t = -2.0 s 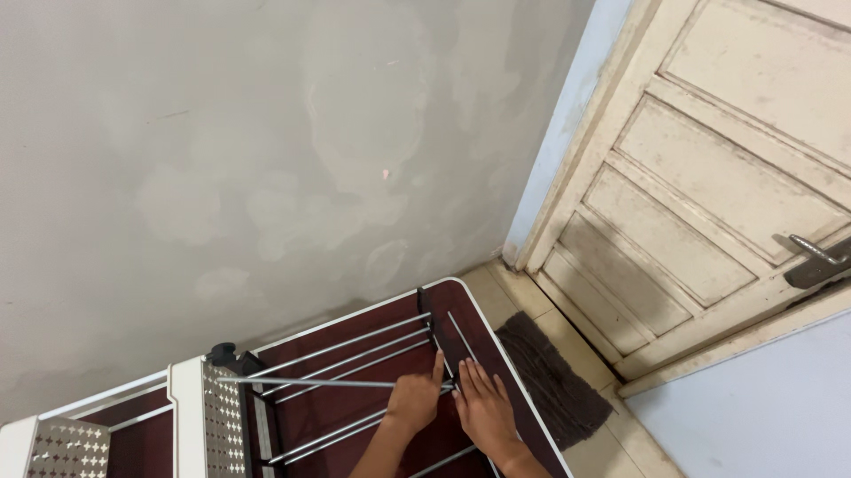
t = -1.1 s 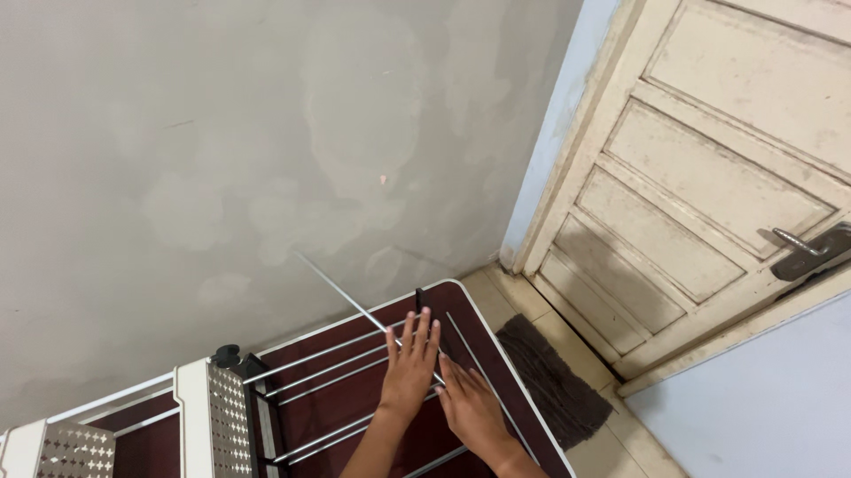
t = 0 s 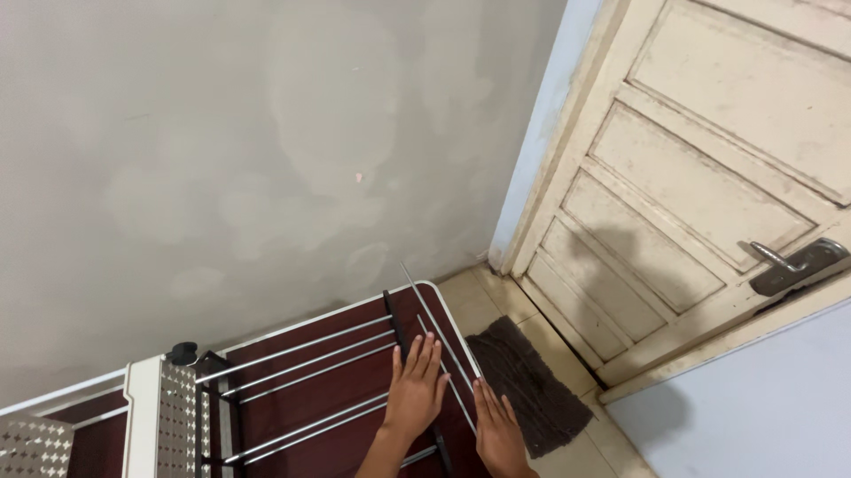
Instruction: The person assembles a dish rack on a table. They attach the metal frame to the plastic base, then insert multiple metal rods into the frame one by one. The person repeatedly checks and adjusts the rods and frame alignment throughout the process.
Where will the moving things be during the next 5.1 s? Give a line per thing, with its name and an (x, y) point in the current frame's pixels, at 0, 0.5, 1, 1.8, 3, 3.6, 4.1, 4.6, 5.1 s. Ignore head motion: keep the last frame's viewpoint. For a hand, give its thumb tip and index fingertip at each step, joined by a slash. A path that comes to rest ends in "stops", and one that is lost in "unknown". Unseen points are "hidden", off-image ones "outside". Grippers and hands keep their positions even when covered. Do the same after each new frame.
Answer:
silver metal rod: (447, 337) (455, 351) (457, 374) (450, 382) hidden hidden hidden hidden hidden
left hand: (446, 375)/(436, 344) (463, 398)/(438, 360) (458, 415)/(434, 377) (453, 414)/(430, 377) (407, 412)/(386, 376) (390, 397)/(371, 359) (390, 370)/(377, 335) (390, 351)/(385, 320) (384, 330)/(392, 313)
right hand: (483, 412)/(478, 380) (491, 418)/(485, 389) (486, 443)/(483, 410) (478, 443)/(479, 415) (445, 407)/(449, 376) (432, 387)/(437, 358) (413, 368)/(420, 338) (403, 360)/(409, 330) (409, 360)/(411, 332)

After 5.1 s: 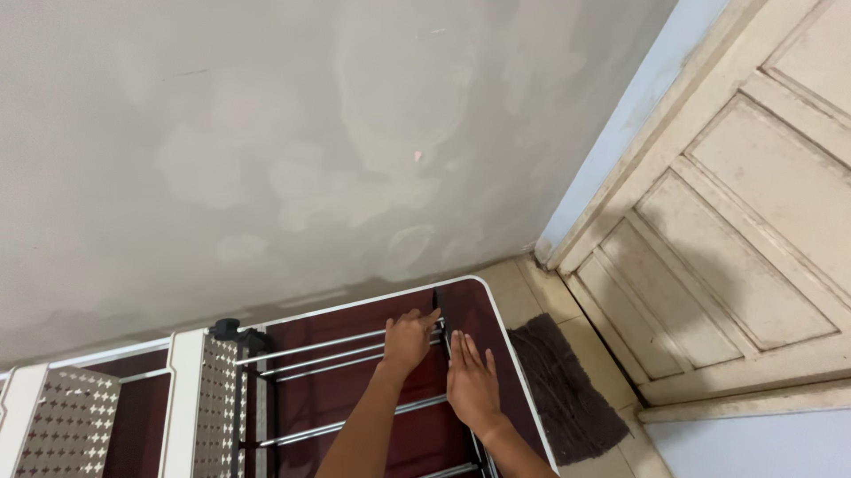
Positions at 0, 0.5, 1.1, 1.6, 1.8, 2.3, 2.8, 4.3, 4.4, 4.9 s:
silver metal rod: (339, 341) (341, 343) (336, 343) (339, 347) (337, 334) (363, 288) (400, 277) (492, 381) (494, 383) (479, 403)
left hand: (428, 327)/(437, 310) (438, 323)/(441, 306) (430, 327)/(440, 304) (449, 327)/(440, 301) (446, 332)/(439, 301) (445, 342)/(466, 297) (454, 333)/(474, 301) (511, 410)/(496, 368) (513, 413)/(496, 370) (503, 421)/(485, 379)
right hand: (453, 364)/(457, 334) (453, 363)/(457, 335) (453, 362)/(455, 333) (455, 363)/(457, 333) (455, 361)/(458, 332) (450, 358)/(457, 329) (467, 364)/(467, 341) (516, 455)/(520, 428) (515, 458)/(517, 431) (506, 464)/(510, 435)

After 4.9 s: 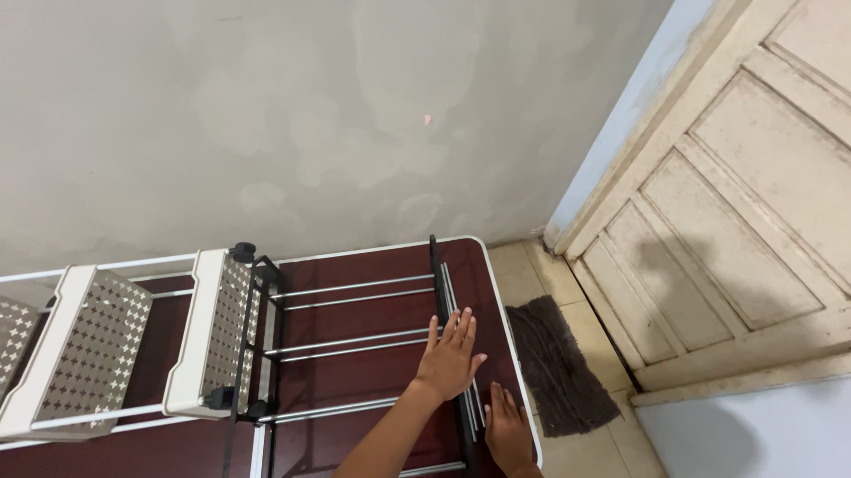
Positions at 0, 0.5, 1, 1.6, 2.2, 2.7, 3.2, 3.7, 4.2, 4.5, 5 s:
black rack frame with metal rods: (358, 348) (358, 348) (361, 355) (364, 362) (362, 363) (365, 363) (370, 358) (385, 347) (394, 337) (397, 337) (404, 336)
left hand: (484, 355)/(472, 319) (462, 363)/(451, 319) (462, 361)/(451, 321) (458, 358)/(449, 319) (461, 358)/(447, 318) (414, 408)/(414, 372) (382, 407)/(412, 375) (385, 396)/(413, 358) (393, 384)/(420, 351) (399, 382)/(422, 351) (411, 377)/(428, 350)
right hand: (487, 404)/(494, 380) (484, 409)/(493, 386) (482, 409)/(492, 385) (475, 405)/(480, 379) (460, 389)/(446, 369) (471, 379)/(462, 361) (487, 377)/(481, 357) (483, 364)/(476, 332) (482, 355)/(469, 326) (475, 356)/(460, 327) (466, 351)/(453, 326)

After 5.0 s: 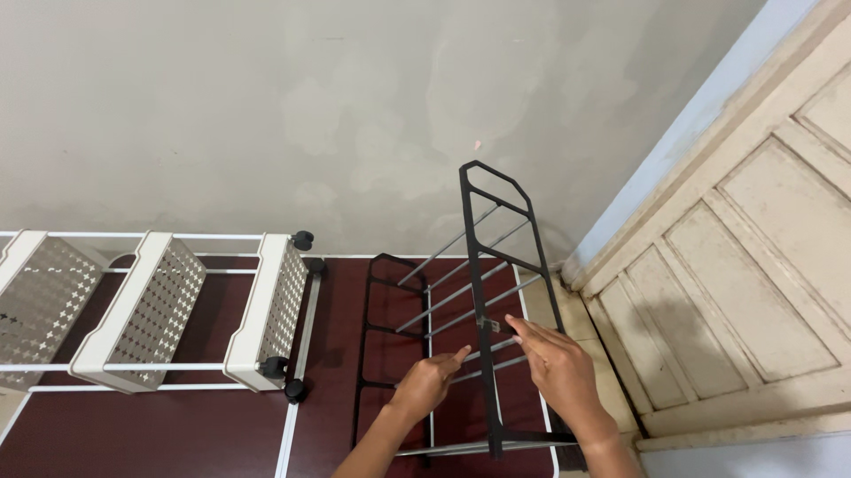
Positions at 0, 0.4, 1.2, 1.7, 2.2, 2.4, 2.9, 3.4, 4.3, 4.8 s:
black rack frame with metal rods: (452, 328) (457, 326) (459, 321) (448, 320) (450, 318) (450, 318) (447, 317) (429, 314) (414, 325) (406, 334)
left hand: (451, 369)/(469, 345) (459, 367)/(467, 363) (455, 365)/(462, 347) (401, 353)/(409, 333) (346, 288)/(344, 265) (420, 293)/(416, 254) (493, 340)/(524, 313) (449, 316)/(490, 299) (360, 336)/(388, 299) (367, 355)/(357, 308)
right hand: (519, 341)/(510, 317) (513, 337)/(499, 314) (485, 331)/(462, 316) (462, 333)/(459, 307) (545, 315)/(544, 281) (509, 365)/(515, 329) (480, 373)/(475, 362) (487, 365)/(483, 359) (483, 352)/(480, 341) (471, 361)/(464, 351)

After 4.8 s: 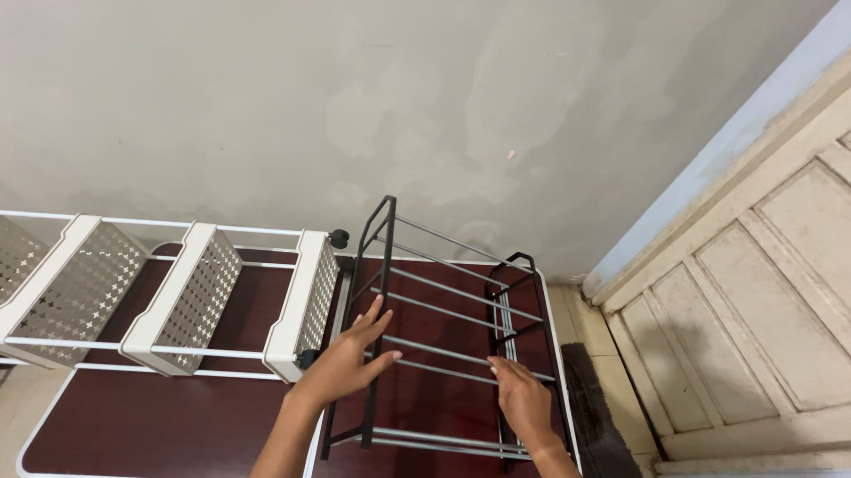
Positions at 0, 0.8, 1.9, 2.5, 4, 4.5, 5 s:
black rack frame with metal rods: (439, 337) (437, 344) (429, 354) stops
left hand: (401, 355)/(392, 308) (353, 368)/(373, 330) (331, 386)/(344, 351) (345, 394)/(338, 362) (334, 460)/(322, 421) stops
right hand: (498, 369)/(492, 358) (480, 374)/(473, 367) (458, 381)/(450, 369) (431, 391)/(434, 369) (334, 457)/(336, 440) (334, 457)/(328, 433) (334, 458)/(335, 432)

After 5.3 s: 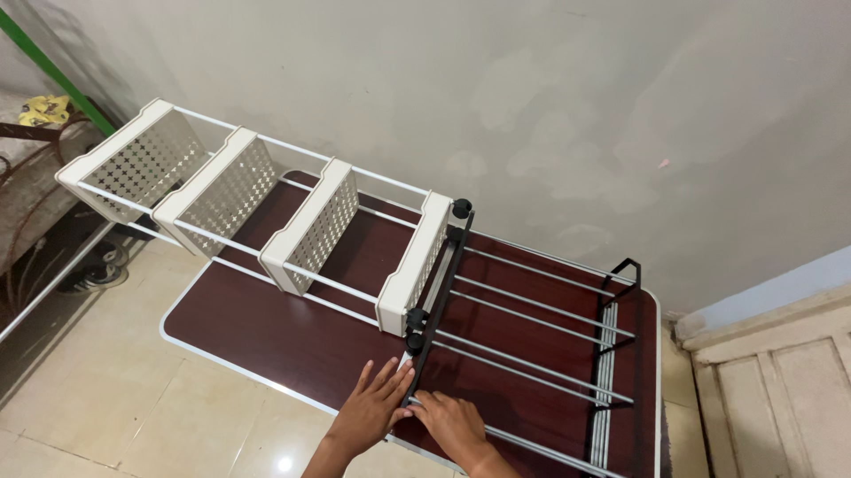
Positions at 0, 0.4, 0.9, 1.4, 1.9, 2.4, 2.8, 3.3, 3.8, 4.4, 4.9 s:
left hand: (409, 413)/(409, 371) (412, 409)/(411, 370) (423, 383)/(417, 343) (432, 360)/(423, 322) (432, 354)/(422, 315) stops
right hand: (411, 410)/(420, 394) (418, 416)/(419, 391) (426, 394)/(435, 359) (438, 370)/(447, 341) (436, 359)/(446, 334) (431, 350)/(440, 332) (433, 349)/(441, 330) (433, 350)/(440, 325) (444, 341)/(443, 332) (430, 347)/(442, 337) (432, 347)/(440, 338)

